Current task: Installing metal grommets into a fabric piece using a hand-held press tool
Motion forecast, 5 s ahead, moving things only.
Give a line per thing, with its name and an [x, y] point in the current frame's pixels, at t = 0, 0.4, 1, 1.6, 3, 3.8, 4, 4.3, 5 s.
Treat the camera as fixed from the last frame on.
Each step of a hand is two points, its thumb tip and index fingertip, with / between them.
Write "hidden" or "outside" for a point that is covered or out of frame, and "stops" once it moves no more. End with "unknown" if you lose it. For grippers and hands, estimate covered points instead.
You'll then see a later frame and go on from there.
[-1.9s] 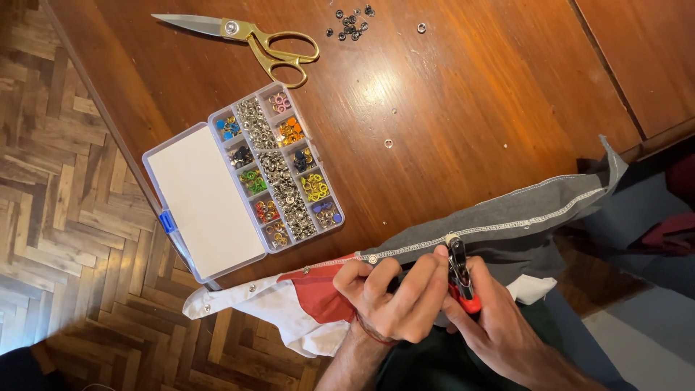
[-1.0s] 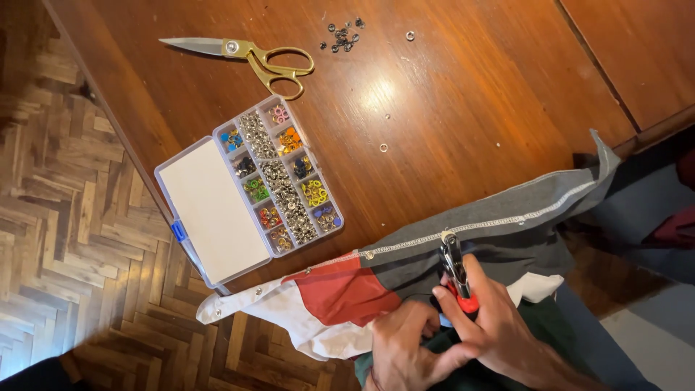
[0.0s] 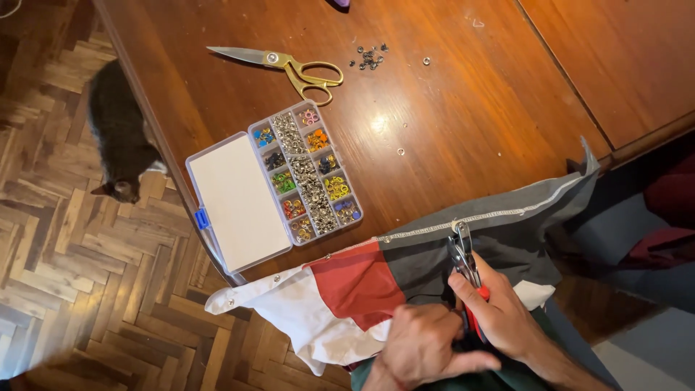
red-handled snap press pliers: [469, 272] [472, 270] [474, 272] [474, 271] [464, 280] [472, 280] [470, 284] stops
gray, red and white fabric piece: [413, 266] [406, 257] [409, 252] [420, 262] [431, 245] [425, 236] [424, 239] [422, 244] [419, 245]
left hand: [494, 364]/[444, 338] [437, 250]/[444, 241] [447, 257]/[445, 227] [433, 226]/[441, 219] [423, 240]/[435, 225] [439, 241]/[442, 241] [438, 239]/[442, 240] [427, 243]/[443, 239] [429, 239]/[443, 236]
right hand: [452, 276]/[458, 290] [458, 274]/[454, 287] [463, 275]/[449, 284] [465, 273]/[455, 238] [446, 294]/[459, 288] [458, 289]/[453, 288] [454, 294]/[457, 296] [452, 297]/[454, 286] [445, 294]/[455, 291]

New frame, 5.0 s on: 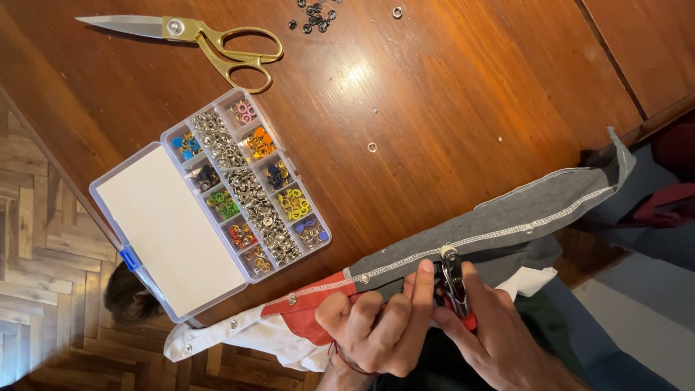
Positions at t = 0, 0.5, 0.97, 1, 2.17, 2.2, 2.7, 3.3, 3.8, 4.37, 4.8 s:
red-handled snap press pliers: [456, 293] [454, 292] [457, 292] [457, 291] [474, 275] [474, 275] [481, 274] [478, 278] [468, 283] [468, 290] [467, 292]
gray, red and white fabric piece: [396, 277] [396, 279] [397, 280] [397, 279] [405, 271] [405, 270] [410, 270] [365, 318] [402, 318] [408, 318] [405, 311]
left hand: [409, 269]/[426, 263] [436, 304]/[432, 311] [483, 385]/[472, 333] [483, 383]/[471, 340] [501, 345]/[487, 323] [501, 345]/[488, 323] [502, 379]/[473, 326] [399, 295]/[410, 276] [414, 262]/[425, 255] [416, 274]/[426, 261] [421, 283]/[431, 271]
right hand: [432, 307]/[444, 295] [432, 306]/[448, 292] [437, 301]/[442, 310] [437, 301]/[442, 309] [432, 282]/[478, 299] [432, 282]/[478, 300] [446, 279]/[482, 299] [445, 288]/[459, 301] [476, 295]/[476, 306] [493, 308]/[436, 287] [491, 305]/[440, 295]

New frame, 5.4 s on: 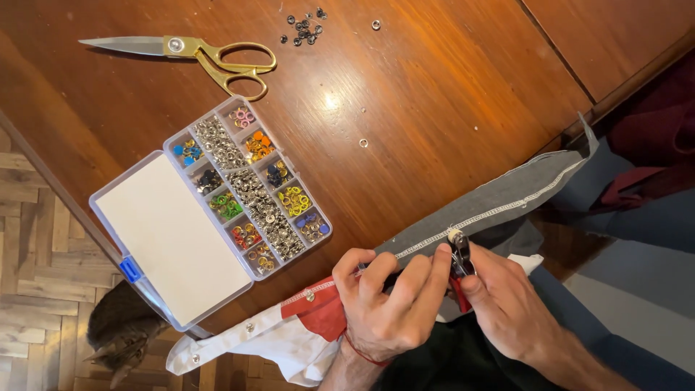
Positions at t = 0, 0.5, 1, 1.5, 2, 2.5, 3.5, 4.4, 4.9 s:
red-handled snap press pliers: [462, 266] [459, 264] [456, 263] [453, 265] [462, 257] [472, 258] [477, 253] [463, 247] [468, 265]
gray, red and white fabric piece: [402, 261] [401, 259] [406, 257] [400, 276] [403, 273] [407, 268] [408, 266] [438, 250] [411, 270]
left hand: [439, 260]/[445, 251] [438, 258]/[443, 249] [436, 260]/[442, 246] [487, 347]/[451, 323] [496, 326]/[469, 315] [507, 328]/[486, 326] [504, 324]/[450, 298] [448, 252]/[450, 241] [504, 342]/[463, 287]
right hand: [469, 280]/[465, 289] [470, 282]/[463, 289] [462, 278]/[457, 287] [432, 265]/[456, 290] [434, 258]/[459, 288] [443, 265]/[471, 290] [456, 267]/[444, 267] [439, 253]/[459, 278] [488, 267]/[453, 288]

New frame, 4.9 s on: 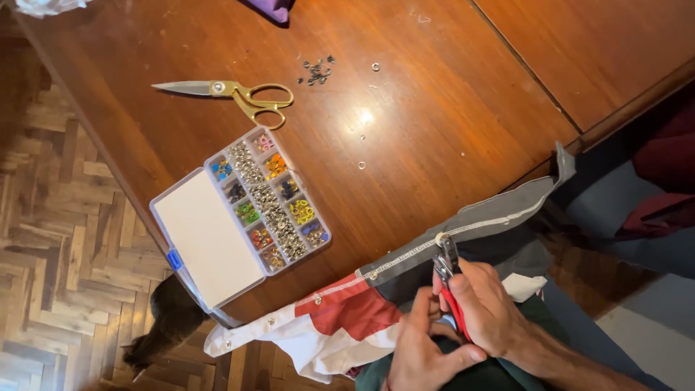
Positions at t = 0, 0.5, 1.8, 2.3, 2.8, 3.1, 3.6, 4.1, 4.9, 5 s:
red-handled snap press pliers: [448, 278] [451, 300] [469, 312] [477, 309] [490, 306] [480, 314] [538, 322] [535, 213] [531, 50] [531, 50]
gray, red and white fabric piece: [400, 280] [399, 290] [432, 280] [433, 285] [426, 296] [417, 286] [423, 289] [415, 286] [401, 289] [401, 286]
left hand: [479, 353]/[453, 300] [490, 352]/[493, 341] [510, 310]/[496, 279] [535, 340]/[517, 350] [485, 350]/[463, 311] [424, 315]/[428, 314] [382, 268]/[387, 270] [365, 259]/[375, 270] [326, 309]/[326, 287] [306, 303]/[316, 291]
right hand: [460, 279]/[439, 300] [450, 307]/[444, 318] [487, 239]/[454, 232] [490, 275]/[459, 285] [464, 310]/[491, 316] [451, 315]/[482, 324] [523, 330]/[502, 309] unknown

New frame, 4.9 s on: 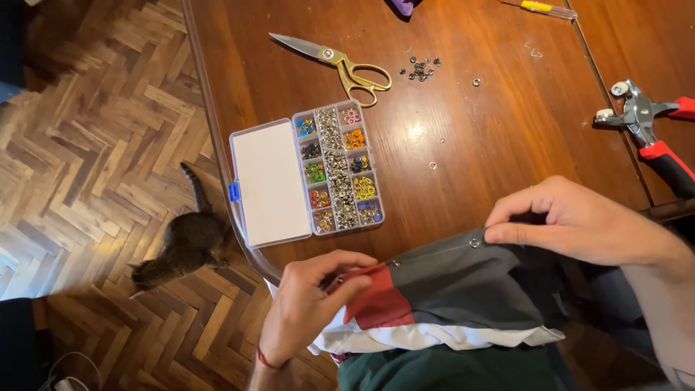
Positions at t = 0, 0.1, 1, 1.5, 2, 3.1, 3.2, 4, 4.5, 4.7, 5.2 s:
gray, red and white fabric piece: [440, 291] [438, 289] [439, 270] [441, 276] [427, 287] [449, 268] [449, 267] [449, 266] [448, 283] [444, 284] [457, 285]
left hand: [371, 281]/[376, 262] [352, 270]/[363, 263] [284, 271]/[289, 262] [241, 298]/[239, 303] [242, 274]/[228, 273] [461, 270]/[444, 229] [461, 268]/[444, 228] [455, 268]/[437, 225] [449, 246]/[441, 215] [448, 246]/[444, 232] [456, 265]/[454, 262]
right hand: [491, 238]/[490, 253] [501, 233]/[496, 242] [590, 143]/[599, 149] [623, 144]/[628, 144] [574, 174]/[587, 171] [464, 257]/[454, 241] [467, 258]/[452, 241] [470, 252]/[465, 234] [452, 245]/[459, 227] [452, 243]/[453, 227] [459, 259]/[466, 248]

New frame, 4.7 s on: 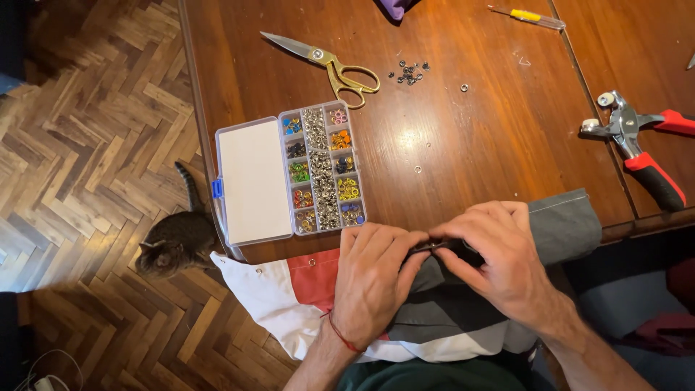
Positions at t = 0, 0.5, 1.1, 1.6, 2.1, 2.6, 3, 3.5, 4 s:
gray, red and white fabric piece: [426, 289] [437, 288] [427, 275] [427, 276] [435, 292] [401, 299] [410, 291] [425, 269] [399, 281]
left hand: [429, 250]/[426, 236] [434, 269]/[433, 267] [431, 277]/[437, 274] [427, 282]/[435, 279] [427, 284]/[433, 282] [429, 315]/[411, 304] [413, 306]/[413, 297] [389, 267]/[386, 261] [381, 258]/[380, 259]
right hand: [435, 247]/[435, 231] [440, 263]/[448, 253] [452, 280]/[450, 264] [445, 279]/[449, 263] [447, 280]/[439, 265] [419, 304]/[436, 305] [500, 259]/[495, 247] outside [520, 25]/[535, 28]

